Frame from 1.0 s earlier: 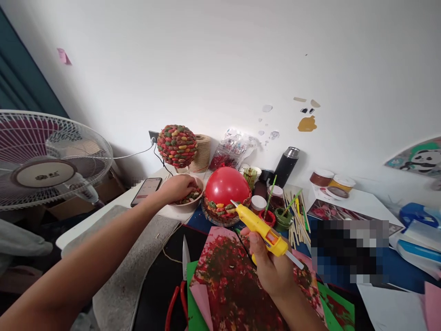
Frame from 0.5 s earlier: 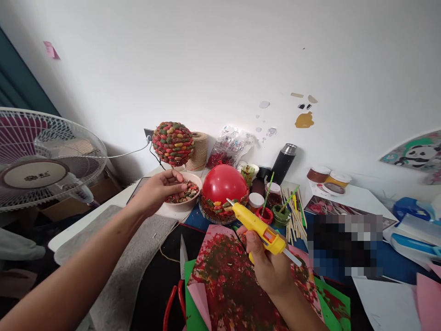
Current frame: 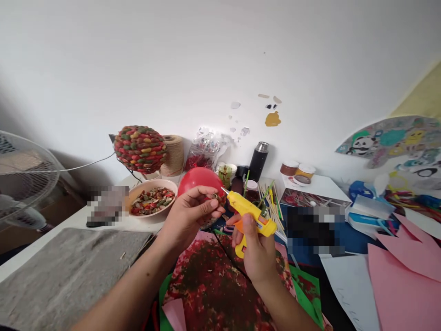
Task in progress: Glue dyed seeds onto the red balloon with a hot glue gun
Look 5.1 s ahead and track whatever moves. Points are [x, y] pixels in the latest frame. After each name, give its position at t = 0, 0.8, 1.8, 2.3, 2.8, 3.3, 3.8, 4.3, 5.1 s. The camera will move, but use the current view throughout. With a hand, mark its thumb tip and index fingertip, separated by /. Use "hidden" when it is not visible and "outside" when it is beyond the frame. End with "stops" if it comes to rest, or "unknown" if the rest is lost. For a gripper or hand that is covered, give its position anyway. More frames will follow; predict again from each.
yellow hot glue gun: [249, 213] [247, 213] [245, 213] [256, 206] [261, 206] [255, 205] [243, 213] [237, 217] [237, 217]
dark green dyed seed: [216, 197] [228, 223] [202, 199] [202, 199] [203, 198] [203, 198] [202, 197] [205, 199] [206, 199]
left hand: [219, 202]/[215, 193] [235, 226]/[226, 219] [206, 205]/[200, 197] [236, 236]/[242, 233] [244, 264]/[250, 260] [208, 204]/[206, 198] [206, 199]/[200, 194] [210, 202]/[203, 196] [212, 204]/[206, 198]
right hand: [248, 212]/[229, 226] [232, 214]/[229, 218] [236, 214]/[226, 226] [255, 203]/[235, 211] [260, 200]/[240, 208] [258, 204]/[235, 214] [242, 215]/[225, 230] [234, 220]/[225, 240] [233, 219]/[227, 242]

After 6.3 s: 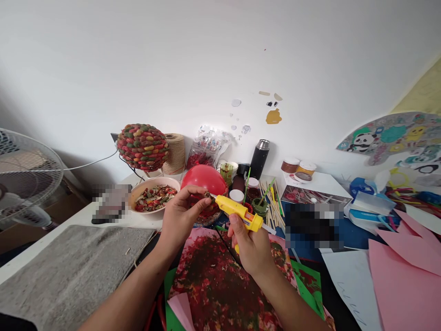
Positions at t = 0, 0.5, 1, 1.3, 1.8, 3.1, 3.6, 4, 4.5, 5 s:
yellow hot glue gun: [237, 211] [238, 211] [238, 210] [238, 210] [237, 211] [234, 213] [238, 218] [226, 227] stops
dark green dyed seed: [207, 195] [207, 194] [205, 194] [205, 193] [205, 193] [186, 182] [156, 200] [161, 209] [168, 199] [177, 197]
left hand: [212, 198]/[206, 193] [211, 198]/[205, 193] [210, 197]/[204, 192] [209, 197]/[202, 192] [208, 196]/[201, 192] [187, 184]/[180, 180] [160, 203]/[155, 199] [163, 211]/[162, 208] [168, 201]/[171, 197] [177, 199]/[179, 198]
right hand: [232, 212]/[229, 236] [233, 212]/[231, 236] [232, 211]/[232, 235] [232, 211]/[232, 234] [231, 212]/[232, 236] [228, 215]/[221, 229] [231, 223]/[220, 228] [217, 238]/[207, 237] [215, 238]/[204, 227] [216, 239]/[207, 232]

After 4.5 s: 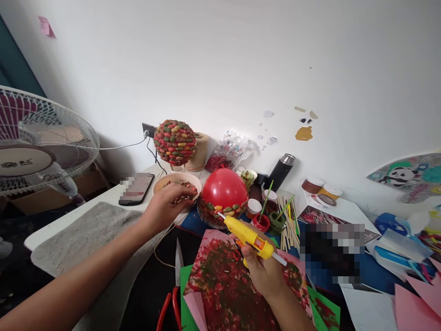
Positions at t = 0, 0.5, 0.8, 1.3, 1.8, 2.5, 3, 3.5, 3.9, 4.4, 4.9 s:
yellow hot glue gun: [249, 236] [248, 237] [246, 237] [242, 239] [234, 243] [228, 246] [223, 249] [222, 250] [221, 252] [220, 253] [234, 249]
dark green dyed seed: [193, 196] [199, 196] [201, 197] [202, 197] [202, 194] [202, 192] [203, 189] [203, 189] [203, 189] [204, 189] hidden
left hand: [193, 198]/[195, 195] [199, 198]/[201, 197] [199, 196]/[201, 197] [199, 197]/[202, 196] [198, 195]/[203, 195] [198, 193]/[201, 191] [199, 191]/[202, 189] [200, 189]/[202, 187] [200, 190]/[202, 188] [200, 190]/[203, 187] [206, 205]/[212, 200]
right hand: [243, 246]/[227, 232] [242, 247]/[228, 237] [238, 246]/[226, 239] [235, 248]/[226, 244] [227, 253]/[223, 252] [219, 258]/[221, 257] [214, 260]/[219, 260] [213, 264]/[216, 261] [212, 266]/[218, 264] [211, 266]/[220, 266] [225, 261]/[226, 259]

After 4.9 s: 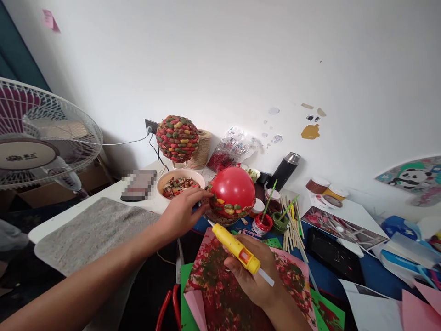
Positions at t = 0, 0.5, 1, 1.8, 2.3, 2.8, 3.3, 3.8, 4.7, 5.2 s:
yellow hot glue gun: [236, 248] [248, 243] [247, 242] [235, 251] [233, 253] [232, 254] [257, 238] [250, 234] [290, 220] [274, 220]
small olive-brown dyed seed: hidden hidden hidden hidden [185, 171] [191, 176] [233, 241] [240, 227] [252, 202] [248, 215]
left hand: [208, 203]/[214, 198] [217, 229]/[228, 221] [203, 226]/[215, 222] [182, 181]/[186, 182] [190, 175]/[186, 172] [192, 178]/[190, 175] [233, 242]/[230, 240] [244, 249]/[242, 248] [258, 206]/[252, 204] [252, 217]/[247, 214]
right hand: [227, 261]/[227, 259] [238, 249]/[231, 248] [236, 250]/[231, 250] [225, 262]/[228, 260] [223, 263]/[228, 264] [223, 266]/[226, 265] [246, 244]/[235, 246] [239, 236]/[233, 246] [293, 219]/[261, 226] [279, 221]/[249, 228]

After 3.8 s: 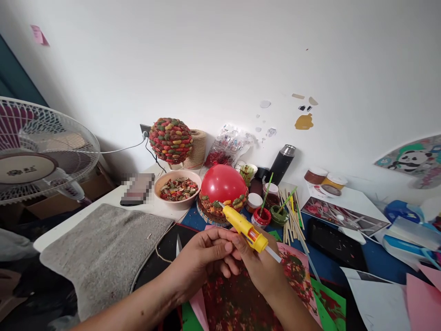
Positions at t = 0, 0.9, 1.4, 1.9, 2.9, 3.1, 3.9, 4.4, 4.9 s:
yellow hot glue gun: [245, 228] [283, 212] [267, 212] [272, 212] [278, 210] [268, 215] [257, 223] stops
small olive-brown dyed seed: [233, 222] [244, 197] [241, 210] [248, 225] [227, 208] [221, 192] [226, 198] stops
left hand: [236, 243]/[237, 243] [248, 200]/[245, 199] [244, 211]/[241, 209] [255, 230]/[253, 227] [232, 214]/[229, 213] [225, 195]/[219, 191] [232, 202]/[227, 197] stops
right hand: [233, 231]/[230, 242] [284, 211]/[256, 220] [271, 213]/[244, 222] [276, 211]/[248, 213] [283, 209]/[254, 216] [271, 216]/[245, 224] [253, 227]/[242, 242] stops

